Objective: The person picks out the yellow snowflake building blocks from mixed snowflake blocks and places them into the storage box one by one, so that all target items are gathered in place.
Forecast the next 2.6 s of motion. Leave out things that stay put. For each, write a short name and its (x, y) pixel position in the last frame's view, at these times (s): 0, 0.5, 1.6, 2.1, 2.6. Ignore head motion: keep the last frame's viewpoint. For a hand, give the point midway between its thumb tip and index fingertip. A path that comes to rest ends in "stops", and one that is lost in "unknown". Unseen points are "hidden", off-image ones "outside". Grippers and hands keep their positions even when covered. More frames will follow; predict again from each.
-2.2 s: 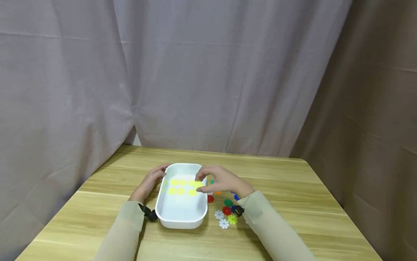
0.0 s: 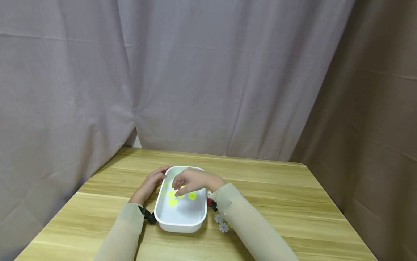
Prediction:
right hand: (183, 191) (185, 191) (186, 191) (188, 190) (199, 187)

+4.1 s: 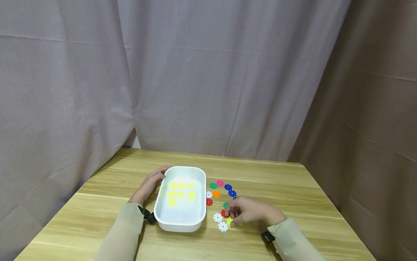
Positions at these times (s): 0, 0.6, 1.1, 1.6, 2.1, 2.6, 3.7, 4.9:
yellow snowflake block: (231, 222) (231, 222) (230, 222) (231, 222) (231, 221) (230, 221) (230, 220) (224, 205)
right hand: (236, 220) (237, 220) (238, 222) (238, 222) (237, 222) (237, 222) (236, 219) (230, 204)

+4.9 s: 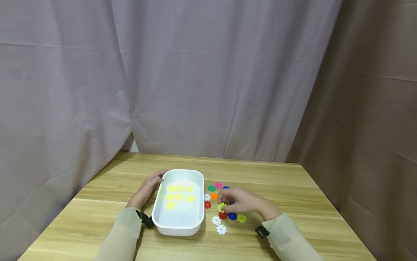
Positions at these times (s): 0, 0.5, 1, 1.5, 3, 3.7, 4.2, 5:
yellow snowflake block: (222, 207) (210, 202) (197, 197) (184, 198) (184, 210) (180, 205) stops
right hand: (228, 206) (216, 201) (202, 196) (190, 196) (187, 203) (187, 201) stops

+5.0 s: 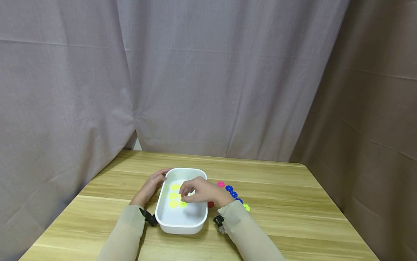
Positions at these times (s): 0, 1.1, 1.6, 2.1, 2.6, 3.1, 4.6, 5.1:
right hand: (190, 197) (197, 192) (207, 190) (220, 191) (247, 198) (253, 205) (254, 201) (253, 199)

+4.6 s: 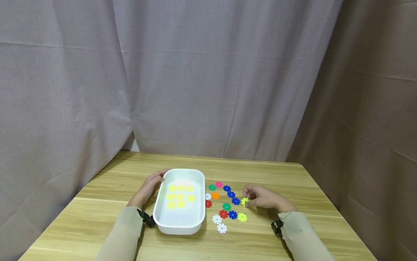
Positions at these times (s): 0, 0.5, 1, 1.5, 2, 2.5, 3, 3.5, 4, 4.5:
yellow snowflake block: (245, 202) (245, 201) (246, 203) (240, 198) (228, 196) (209, 191) (189, 197) (189, 201) stops
right hand: (252, 200) (251, 199) (251, 200) (246, 197) (235, 194) (215, 189) (194, 195) (195, 198) stops

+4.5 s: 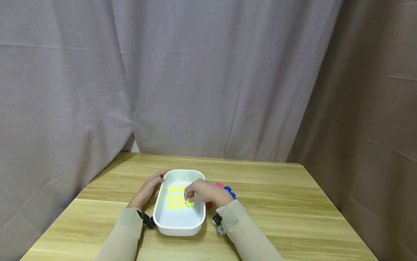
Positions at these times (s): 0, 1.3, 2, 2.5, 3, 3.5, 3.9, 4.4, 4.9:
right hand: (196, 200) (194, 202) (194, 202) (195, 195) (212, 191) (232, 194) (246, 203) (250, 211) (250, 214)

